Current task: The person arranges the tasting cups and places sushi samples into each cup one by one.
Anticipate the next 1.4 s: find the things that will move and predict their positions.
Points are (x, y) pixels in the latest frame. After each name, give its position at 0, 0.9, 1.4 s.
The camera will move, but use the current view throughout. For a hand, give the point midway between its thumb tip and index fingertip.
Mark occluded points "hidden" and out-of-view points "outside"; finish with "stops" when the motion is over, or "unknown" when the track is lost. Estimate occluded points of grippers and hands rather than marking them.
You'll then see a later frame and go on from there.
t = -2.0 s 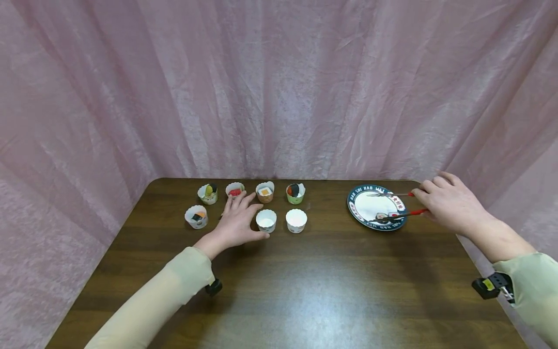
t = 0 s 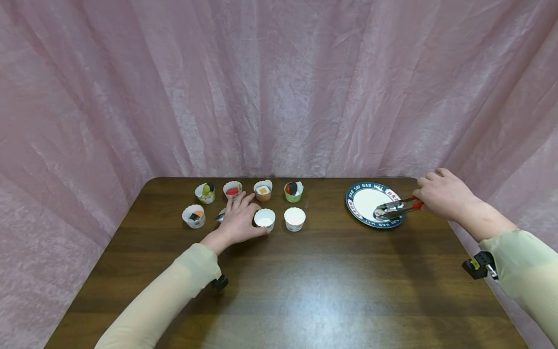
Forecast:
metal tongs with red handles: (407, 206) (396, 199) (369, 191)
round sushi roll with pale center: (379, 213) (368, 206) (340, 199)
right hand: (416, 204) (408, 196) (381, 186)

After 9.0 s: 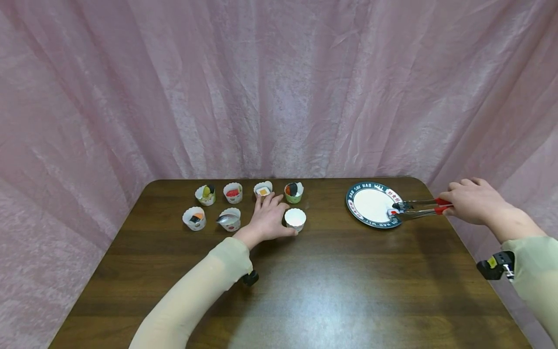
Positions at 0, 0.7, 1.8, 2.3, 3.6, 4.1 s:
metal tongs with red handles: (427, 207) (424, 206) (377, 199) (347, 198) (322, 203) (323, 204)
square sushi roll with red center: (393, 213) (392, 210) (343, 206) (317, 207) (297, 217) (296, 222)
right hand: (438, 210) (435, 209) (386, 196) (358, 194) (332, 199) (333, 199)

